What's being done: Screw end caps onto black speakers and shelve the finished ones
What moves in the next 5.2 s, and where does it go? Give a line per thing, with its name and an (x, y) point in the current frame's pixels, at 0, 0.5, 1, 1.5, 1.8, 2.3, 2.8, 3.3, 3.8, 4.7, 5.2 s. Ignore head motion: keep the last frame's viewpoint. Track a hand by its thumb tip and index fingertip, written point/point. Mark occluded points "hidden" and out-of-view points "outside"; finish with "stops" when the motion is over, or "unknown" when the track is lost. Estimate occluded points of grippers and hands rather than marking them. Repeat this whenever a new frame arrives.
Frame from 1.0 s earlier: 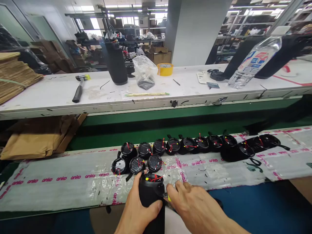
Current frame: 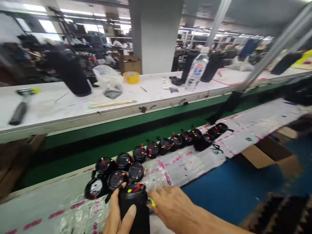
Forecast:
black cylindrical speaker: (135, 211) (134, 218) (132, 218) (130, 220) (128, 220) (123, 222) (121, 226) (122, 231) (121, 232) (123, 228) (118, 212)
yellow-handled tool: (152, 203) (153, 200) (149, 201) (150, 199) (144, 203) (140, 209) (139, 213) (137, 220) (135, 220) (137, 210) (143, 209)
left hand: (124, 194)/(122, 184) (115, 201)/(121, 194) (119, 201)/(120, 205) unknown
right hand: (148, 205)/(150, 198) (153, 201)/(141, 188) (149, 208)/(144, 197) (149, 205)/(144, 193) (146, 204)/(136, 193) (140, 209)/(140, 211) (140, 211)/(138, 213) (150, 222)/(139, 222) (141, 220)/(135, 220) (142, 207)/(139, 210) outside/(132, 199)

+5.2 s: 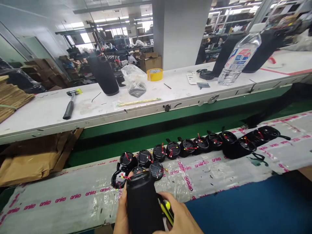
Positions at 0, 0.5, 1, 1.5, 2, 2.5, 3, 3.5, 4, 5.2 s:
black cylindrical speaker: (144, 205) (148, 222) (149, 225) (149, 228) (150, 230) (151, 230) (149, 230) (148, 232) outside (147, 229)
yellow-handled tool: (167, 208) (170, 206) (169, 210) (171, 210) (171, 210) (169, 213) (173, 196) (168, 208) (169, 212) (166, 206)
left hand: (125, 186)/(132, 172) (143, 206)/(143, 183) (148, 215)/(146, 182) (149, 216)/(146, 181) (151, 217)/(146, 184) (155, 217)/(146, 185) (146, 213)/(145, 185) (149, 215)/(148, 185) (153, 218)/(147, 187) (146, 211)/(148, 184)
right hand: (155, 232)/(156, 195) (171, 206)/(166, 205) (168, 210)/(169, 211) (171, 210)/(172, 211) (172, 208)/(173, 212) (188, 214)/(179, 220) (168, 202)/(168, 203) (165, 210)/(169, 210) (171, 211)/(173, 217) (163, 209)/(166, 211)

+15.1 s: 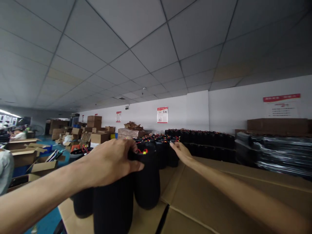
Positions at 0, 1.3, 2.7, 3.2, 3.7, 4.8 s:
pair of black speakers: (127, 192) (154, 162) (149, 163) hidden hidden hidden
left hand: (140, 163)/(134, 154) (161, 150)/(159, 143) (146, 137)/(141, 130) unknown
right hand: (170, 143)/(168, 143) (170, 163)/(172, 162) (163, 140)/(168, 132) unknown

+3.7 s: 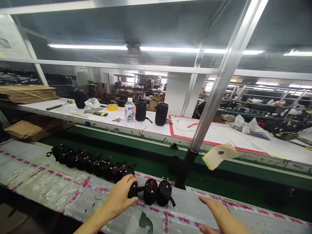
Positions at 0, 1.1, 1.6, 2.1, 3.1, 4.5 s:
pair of black speakers: (157, 192) (159, 195) (254, 183) hidden hidden hidden

